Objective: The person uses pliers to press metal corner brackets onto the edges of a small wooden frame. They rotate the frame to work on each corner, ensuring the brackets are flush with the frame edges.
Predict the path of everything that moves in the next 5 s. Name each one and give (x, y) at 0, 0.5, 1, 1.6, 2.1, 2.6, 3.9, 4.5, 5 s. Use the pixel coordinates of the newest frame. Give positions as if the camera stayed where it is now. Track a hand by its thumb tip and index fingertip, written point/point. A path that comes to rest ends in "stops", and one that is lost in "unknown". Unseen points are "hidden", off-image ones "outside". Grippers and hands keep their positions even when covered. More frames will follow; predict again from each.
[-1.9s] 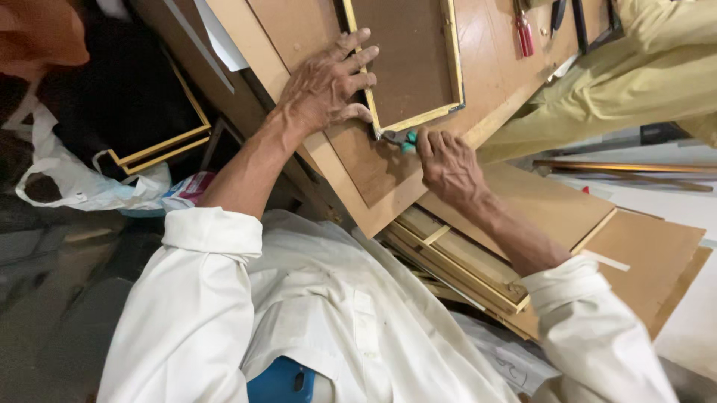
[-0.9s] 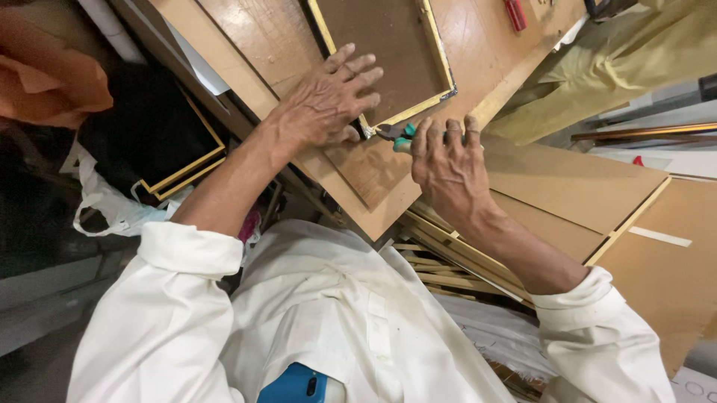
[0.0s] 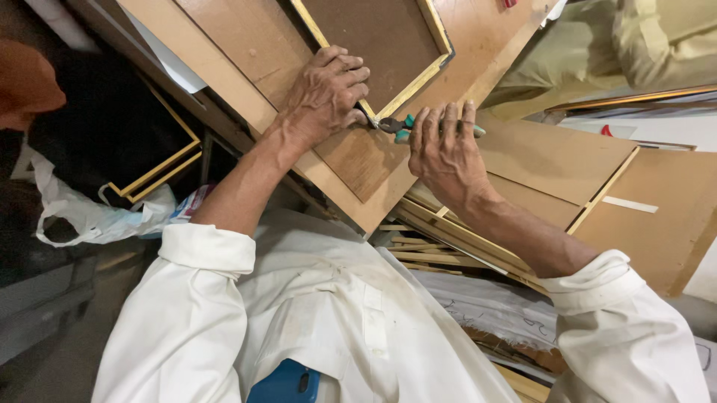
green-handled pliers: (419, 129) (416, 132) (413, 133) (427, 133) (412, 135) (419, 132) (414, 151) (414, 131) (415, 131)
left hand: (363, 116)/(365, 91) (364, 118)/(365, 89) (366, 110)/(368, 91) (364, 112)/(372, 88) (366, 115)/(371, 91) (373, 104)/(376, 83) (370, 125)/(372, 77) (366, 119)/(369, 82) (367, 108)/(376, 81)
right hand: (429, 145)/(428, 108) (428, 148)/(432, 111) (427, 142)/(423, 108) (434, 143)/(439, 115) (419, 147)/(428, 112) (425, 142)/(431, 113) (418, 181)/(418, 156) (430, 149)/(435, 112) (416, 148)/(423, 131)

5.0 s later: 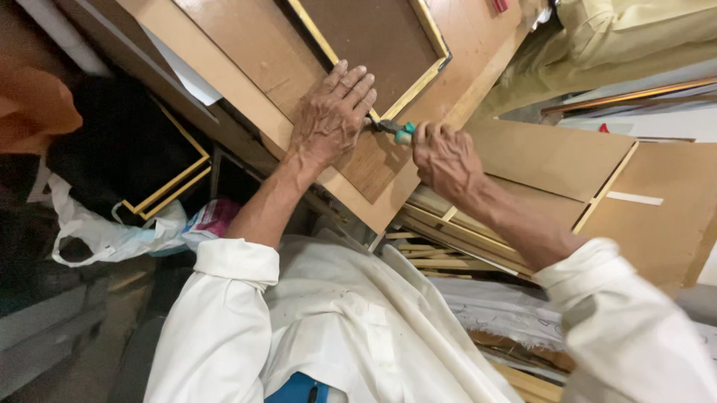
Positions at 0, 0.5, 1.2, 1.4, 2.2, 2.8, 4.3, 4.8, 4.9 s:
green-handled pliers: (414, 134) (423, 139) (436, 119) (460, 141) (448, 186) (462, 151) (450, 88) (474, 95) (489, 98)
small wooden frame with brown backing: (365, 37) (365, 37) (365, 37) (365, 37) (378, 29) (365, 30) (352, 23) (362, 19) (363, 10)
left hand: (368, 114)/(375, 88) (367, 122)/(373, 83) (367, 120)/(373, 81) (381, 138)/(379, 94) (365, 63)/(353, 77) (329, 98)/(341, 85) (362, 102)/(371, 81) (352, 95)/(356, 78) (358, 93)/(356, 82)
right hand: (417, 150)/(423, 134) (421, 142)/(435, 115) (423, 116)/(423, 112) (460, 151)/(469, 122) (439, 200)/(444, 174) (459, 172)/(470, 131) (463, 92)/(458, 62) (490, 111)/(487, 79) (504, 122)/(502, 82)

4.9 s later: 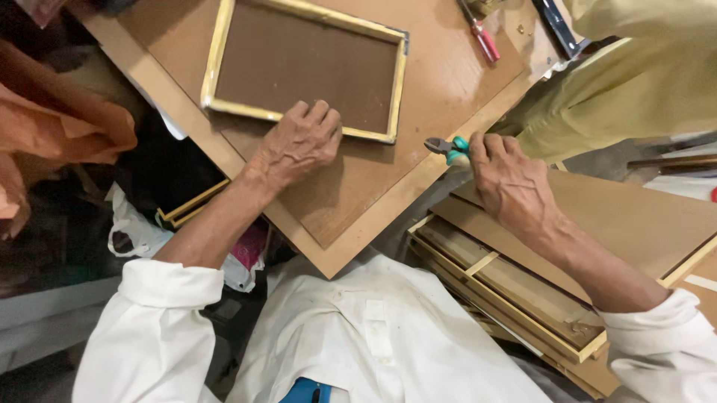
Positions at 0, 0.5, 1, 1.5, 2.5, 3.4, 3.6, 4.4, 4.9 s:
green-handled pliers: (466, 152) (438, 171) (389, 157) (394, 158) (404, 161) (395, 168) (393, 170) (414, 167) (392, 163)
small wooden frame with brown backing: (307, 67) (327, 64) (328, 76) stops
left hand: (325, 138)/(323, 128) (400, 54)/(389, 36) (331, 132)/(335, 84) (332, 135)/(336, 91) (335, 115)/(341, 80) (333, 133)/(335, 86) (335, 134)/(337, 85) (334, 133)/(334, 82) (340, 141)/(338, 138)
right hand: (484, 178)/(479, 137) (452, 191)/(448, 148) (404, 166)/(395, 132) (410, 170)/(399, 135) (411, 161)/(419, 149) (407, 178)/(408, 148) (405, 185)/(403, 151) (395, 187)/(398, 174) (408, 183)/(399, 143)

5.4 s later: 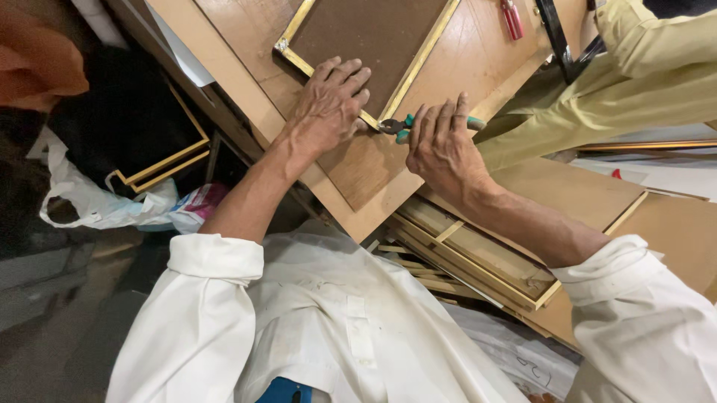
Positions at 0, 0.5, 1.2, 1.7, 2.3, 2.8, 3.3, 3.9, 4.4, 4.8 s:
green-handled pliers: (421, 128) (421, 131) (417, 151) (440, 125) (454, 154) (439, 124) (434, 122) (437, 119) (438, 146) (438, 163)
left hand: (368, 127)/(367, 89) (371, 97)/(373, 75) (375, 108)/(380, 83) (420, 104)/(419, 110) (380, 122)/(376, 106) (376, 124)/(377, 110) (378, 122)/(380, 110) (375, 116)/(382, 105) (370, 120)/(379, 108) (400, 153)/(391, 142)
right hand: (426, 142)/(434, 105) (427, 142)/(419, 107) (416, 145)/(422, 134) (452, 142)/(455, 105) (446, 161)/(441, 157) (452, 134)/(449, 100) (444, 132)/(445, 94) (443, 118)/(441, 94) (433, 149)/(428, 126) (445, 167)/(447, 133)

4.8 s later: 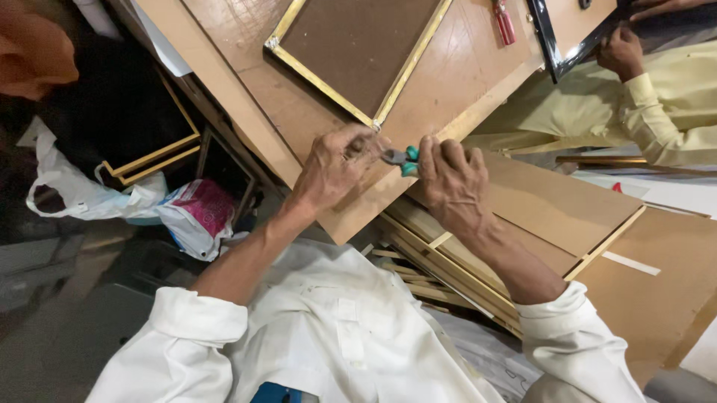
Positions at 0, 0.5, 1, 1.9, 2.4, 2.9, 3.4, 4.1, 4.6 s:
green-handled pliers: (419, 163) (422, 130) (413, 123) (419, 137) (399, 190) (419, 230) (424, 170) (410, 138) (410, 137)
left hand: (380, 152)/(373, 141) (348, 148)/(363, 126) (354, 122)/(357, 107) (355, 118)/(358, 101) (386, 177)/(383, 181) (283, 274)/(303, 247) (369, 136)/(365, 109) (366, 133)/(362, 113) (372, 141)/(366, 114)
right hand: (426, 168)/(428, 133) (438, 139)/(434, 101) (419, 131)/(415, 92) (405, 135)/(407, 133) (417, 210)/(411, 167) (411, 243)/(403, 241) (413, 177)/(414, 187) (420, 154)/(428, 117) (419, 150)/(420, 115)

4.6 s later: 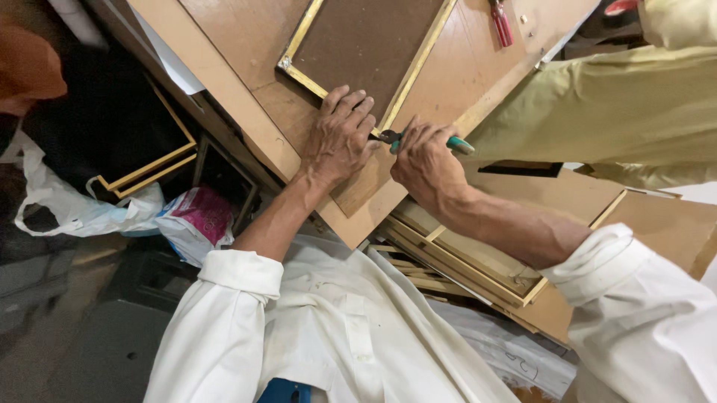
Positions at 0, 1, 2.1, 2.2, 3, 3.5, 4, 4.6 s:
green-handled pliers: (414, 141) (403, 161) (405, 153) (401, 152) (397, 192) (418, 254) (435, 247) (443, 185)
left hand: (376, 146)/(370, 120) (368, 140)/(366, 116) (365, 144)/(363, 119) (363, 142)/(363, 120) (365, 187)/(363, 185) (377, 152)/(383, 132) (364, 132)/(361, 131) (344, 172)/(352, 163)
right hand: (424, 153)/(424, 120) (398, 174)/(396, 160) (402, 165)/(417, 138) (406, 168)/(411, 133) (415, 200)/(412, 171) (423, 273)/(399, 249) (430, 261)/(418, 235) (437, 199)/(438, 176)

